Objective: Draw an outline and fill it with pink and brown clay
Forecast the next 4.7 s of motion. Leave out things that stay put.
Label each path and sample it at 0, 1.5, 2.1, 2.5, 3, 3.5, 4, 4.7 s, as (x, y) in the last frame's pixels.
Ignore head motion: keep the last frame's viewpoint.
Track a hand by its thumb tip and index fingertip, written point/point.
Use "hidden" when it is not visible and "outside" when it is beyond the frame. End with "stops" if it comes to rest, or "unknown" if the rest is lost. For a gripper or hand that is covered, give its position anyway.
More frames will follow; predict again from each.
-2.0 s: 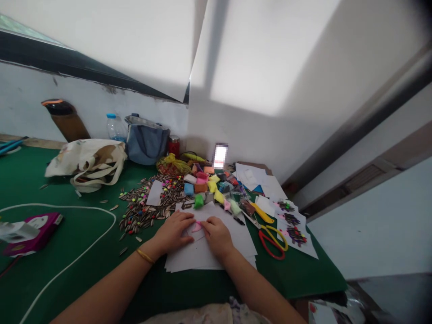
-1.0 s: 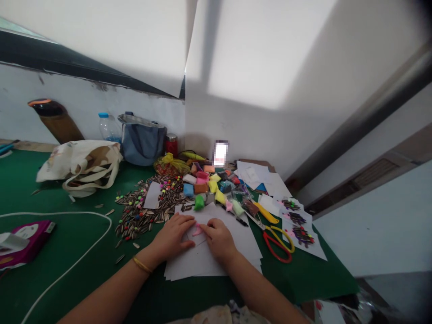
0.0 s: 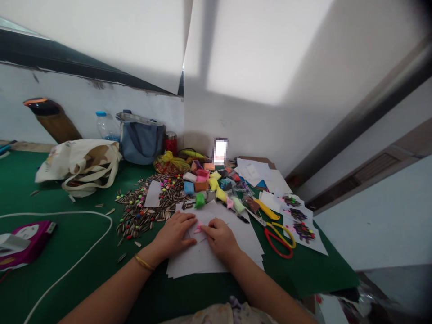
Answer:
right hand: (208, 233)/(199, 227) (206, 236)/(198, 231) (205, 237)/(197, 232) (207, 237)/(198, 231) (205, 237)/(198, 232) (204, 238)/(197, 233) (206, 236)/(199, 231) (213, 228)/(204, 219)

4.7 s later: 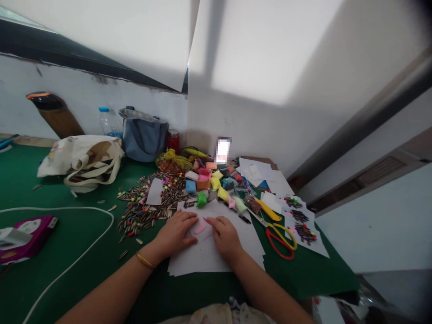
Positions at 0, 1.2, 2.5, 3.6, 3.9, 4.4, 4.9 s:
small white paper with outline drawing: (205, 224) (213, 233) (201, 217) stops
flattened pink clay piece: (200, 229) (213, 243) (207, 225) stops
pink clay sculpting tool: hidden hidden (219, 226) (214, 231) stops
left hand: (195, 241)/(200, 220) (204, 254)/(203, 247) (198, 238)/(205, 235) stops
right hand: (215, 227)/(207, 218) (228, 217)/(223, 218) (216, 225)/(214, 222) (214, 231)/(210, 231) (214, 232)/(210, 231) (216, 233)/(210, 232) (217, 236)/(213, 235)

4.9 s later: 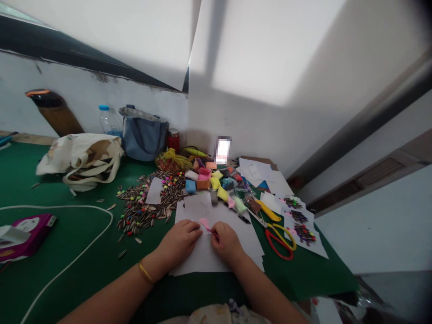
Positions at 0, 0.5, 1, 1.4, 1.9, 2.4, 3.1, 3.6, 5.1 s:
left hand: (197, 238)/(204, 235) (197, 238)/(204, 235) (196, 238)/(205, 235) (196, 239)/(205, 235) (202, 244)/(207, 242) stops

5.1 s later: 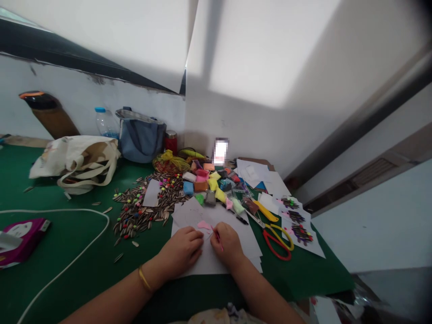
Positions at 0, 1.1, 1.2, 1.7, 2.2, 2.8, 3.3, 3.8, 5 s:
pink clay sculpting tool: (216, 235) (218, 231) (217, 232) (222, 238) (220, 239) (223, 238) (225, 227) (221, 233) (215, 236)
left hand: (201, 249)/(205, 247) (201, 247)/(205, 248) (200, 245)/(203, 248) (199, 242)/(199, 243) (203, 236)/(203, 235) (206, 235)/(204, 235) (202, 230)/(203, 229) (200, 240)/(204, 238) (202, 245)/(207, 243)
right hand: (217, 234)/(215, 235) (219, 232)/(216, 233) (218, 234)/(216, 234) (220, 238)/(217, 237) (220, 240)/(217, 240) (221, 237)/(218, 238) (223, 226)/(220, 223) (218, 232)/(214, 232) (213, 234)/(212, 236)

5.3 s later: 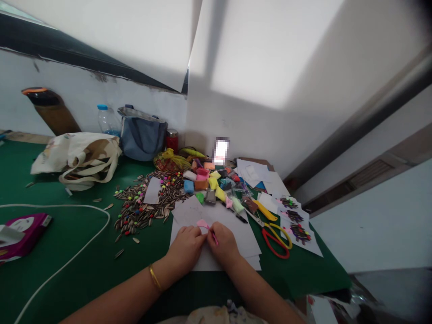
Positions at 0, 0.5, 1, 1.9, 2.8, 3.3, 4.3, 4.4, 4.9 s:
small white paper with outline drawing: (193, 217) (193, 217) (193, 217) (193, 217) (193, 217) (193, 217) (203, 238) (205, 240) (206, 231)
flattened pink clay piece: (202, 223) (202, 223) (202, 223) hidden hidden hidden (200, 248) (201, 250) (198, 238)
pink clay sculpting tool: (213, 236) (212, 239) (216, 237) (227, 230) (226, 218) stops
left hand: (202, 242)/(206, 241) (203, 242)/(205, 243) (202, 241)/(203, 244) (208, 227)/(209, 230) (205, 227)/(203, 230) unknown
right hand: (212, 233)/(211, 236) (212, 235)/(212, 238) (216, 234)/(214, 236) (223, 226)/(221, 227) (208, 235)/(204, 229) (200, 234)/(203, 234) (217, 217)/(212, 212) (215, 217)/(212, 211) (225, 219)/(218, 214)

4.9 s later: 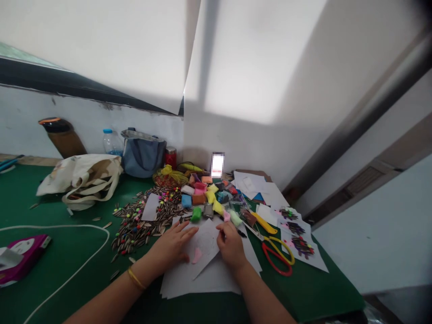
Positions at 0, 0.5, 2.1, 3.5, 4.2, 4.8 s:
small white paper with outline drawing: (202, 247) (203, 243) (205, 231) (197, 233) stops
flattened pink clay piece: (196, 256) (195, 252) (196, 235) (186, 238) (192, 236) (191, 237)
left hand: (187, 257)/(200, 230) (187, 273)/(196, 236) (184, 230)/(177, 217) unknown
right hand: (223, 234)/(216, 229) (223, 236)/(215, 232) (226, 228)/(226, 224) (222, 227)/(216, 228) (219, 229)/(215, 226) (217, 230)/(213, 226)

